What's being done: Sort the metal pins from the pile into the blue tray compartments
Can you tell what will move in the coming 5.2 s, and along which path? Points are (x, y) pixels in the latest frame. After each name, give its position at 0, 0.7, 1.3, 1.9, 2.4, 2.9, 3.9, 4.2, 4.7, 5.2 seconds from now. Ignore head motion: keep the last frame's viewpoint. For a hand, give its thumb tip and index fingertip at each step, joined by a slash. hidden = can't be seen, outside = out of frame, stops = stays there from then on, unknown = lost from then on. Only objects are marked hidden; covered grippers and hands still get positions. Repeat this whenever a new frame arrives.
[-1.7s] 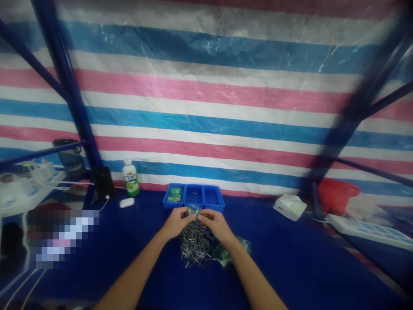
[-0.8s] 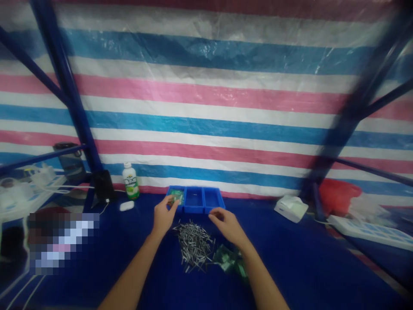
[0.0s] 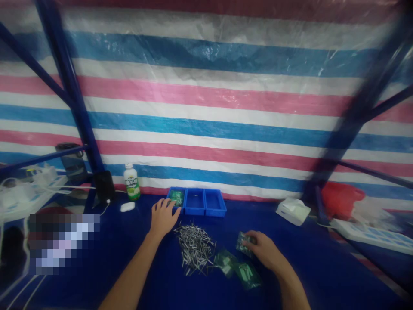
small green plastic packet: (245, 244) (202, 208) (198, 213) (197, 218) (185, 207) (178, 196) stops
small green plastic packet: (248, 275) (248, 275) hidden hidden hidden (245, 264) (211, 211) (197, 211) stops
left hand: (179, 208)/(177, 202) (188, 209)/(190, 205) (195, 215)/(195, 215) (196, 219)/(196, 219) (185, 208)/(184, 207) (176, 194)/(177, 192) (203, 212)/(204, 205) (198, 214)/(198, 215) (197, 214)/(198, 216) (198, 214)/(195, 219)
right hand: (245, 240)/(244, 237) (204, 207)/(204, 202) (198, 215)/(200, 220) (198, 221)/(199, 225) (202, 216)/(200, 216) (240, 272)/(240, 252) (210, 209)/(207, 205) (199, 216)/(199, 205) (200, 215)/(199, 220) (201, 215)/(201, 221)

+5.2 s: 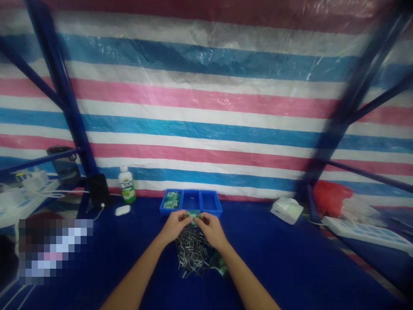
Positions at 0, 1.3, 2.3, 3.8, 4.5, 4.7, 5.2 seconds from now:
small green plastic packet: (193, 215) (173, 199) (173, 199) (173, 199) hidden hidden hidden
small green plastic packet: (219, 263) (219, 263) (217, 228) (194, 217) (175, 199) (176, 198) (173, 200)
left hand: (194, 216)/(191, 221) (178, 215)/(175, 204) (181, 211)/(179, 200) (191, 216)/(192, 207) (176, 194)/(177, 194) stops
right hand: (197, 217)/(197, 223) (215, 248)/(216, 240) (224, 224)/(224, 226) (196, 217)/(196, 223) (206, 211)/(204, 208) (218, 222)/(214, 221) (230, 241)/(219, 238)

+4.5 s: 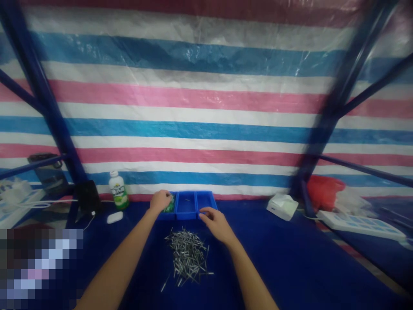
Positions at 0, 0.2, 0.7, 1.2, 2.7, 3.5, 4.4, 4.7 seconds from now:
metal pin: hidden hidden hidden hidden (187, 226) (185, 224) (196, 221) hidden
left hand: (170, 197)/(172, 197) (169, 197)/(171, 196) (168, 198)/(173, 196) (164, 259)/(165, 258) (186, 228)/(183, 225) (184, 227)/(183, 224) (168, 210)/(171, 214) (169, 227)/(170, 226)
right hand: (201, 213)/(199, 211) (214, 224)/(210, 223) (227, 242)/(216, 240) (198, 217)/(193, 211) (188, 223)/(194, 235) (187, 225)/(188, 227) (200, 213)/(201, 222) (196, 216)/(193, 217)

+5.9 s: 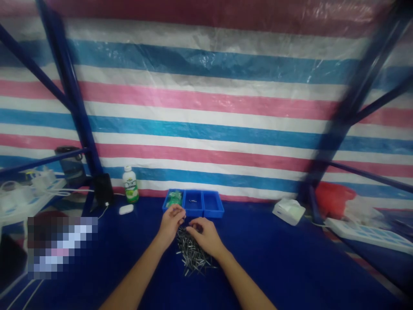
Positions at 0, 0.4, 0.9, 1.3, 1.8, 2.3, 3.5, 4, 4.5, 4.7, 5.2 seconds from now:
metal pin: (183, 218) (189, 222) (202, 215) hidden hidden hidden hidden hidden hidden hidden hidden
metal pin: hidden hidden hidden (170, 228) (169, 228) (187, 222) (211, 219) hidden hidden hidden hidden
metal pin: hidden hidden hidden hidden hidden hidden hidden hidden (174, 231) (175, 231) (171, 219)
left hand: (185, 212)/(181, 210) (189, 217)/(183, 216) (182, 210)/(182, 215) (168, 220)/(168, 223) (166, 226)/(167, 228) (184, 214)/(181, 229) (175, 206)/(173, 221) (174, 206)/(172, 219) (173, 226)/(173, 226) (174, 232)/(175, 229) (170, 217)/(170, 220)
right hand: (188, 228)/(188, 226) (190, 226)/(189, 230) (205, 214)/(204, 213) (206, 211)/(206, 218) (202, 213)/(199, 216) (190, 228)/(190, 224) (212, 215)/(212, 217) (202, 215)/(204, 224) (201, 215)/(199, 218) (200, 217)/(199, 219) (198, 222)/(198, 221)

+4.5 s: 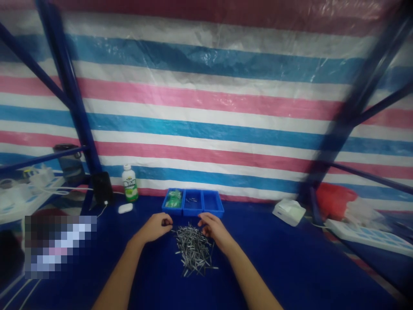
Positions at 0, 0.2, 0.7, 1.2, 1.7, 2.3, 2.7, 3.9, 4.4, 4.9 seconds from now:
metal pin: (174, 230) (174, 229) (171, 217) (188, 219) (190, 220) (212, 214) hidden hidden hidden hidden
metal pin: hidden hidden hidden hidden hidden hidden hidden (181, 218) (192, 223) (190, 224)
left hand: (173, 225)/(173, 225) (173, 230)/(175, 228) (169, 216)/(170, 219) (183, 215)/(183, 222) (185, 215)/(184, 224) (184, 214)/(183, 223) (182, 213)/(181, 220) (180, 219)/(181, 220) (190, 222)/(191, 226) (188, 220)/(188, 226)
right hand: (201, 214)/(199, 217) (200, 216)/(199, 218) (198, 221)/(197, 220) (195, 223)/(192, 224) (195, 220)/(193, 221) (215, 209)/(215, 208) (206, 209)/(202, 212) (199, 215)/(199, 215) (195, 222)/(192, 223) (196, 224)/(190, 216)

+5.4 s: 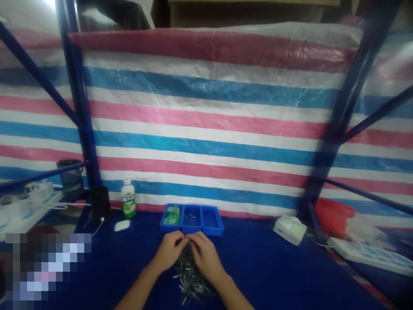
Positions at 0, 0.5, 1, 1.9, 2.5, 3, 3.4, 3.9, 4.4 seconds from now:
metal pin: (188, 239) (205, 231) hidden hidden hidden hidden hidden hidden hidden
metal pin: hidden hidden hidden (189, 242) (208, 233) hidden hidden hidden hidden
metal pin: hidden hidden hidden hidden hidden hidden hidden (177, 238) (188, 244)
left hand: (188, 237)/(185, 246) (169, 223)/(175, 231) (178, 232)/(179, 237) (188, 241)/(188, 246) (181, 232)/(180, 239) (177, 239)/(176, 241) (170, 249)/(177, 245) (177, 238)/(179, 238) (188, 242)/(185, 245)
right hand: (193, 242)/(184, 235) (207, 227)/(207, 232) (204, 228)/(201, 230) (191, 247)/(189, 245) (209, 230)/(207, 229) (212, 224)/(209, 227) (203, 230)/(202, 234) (196, 237)/(195, 238) (191, 242)/(193, 254)

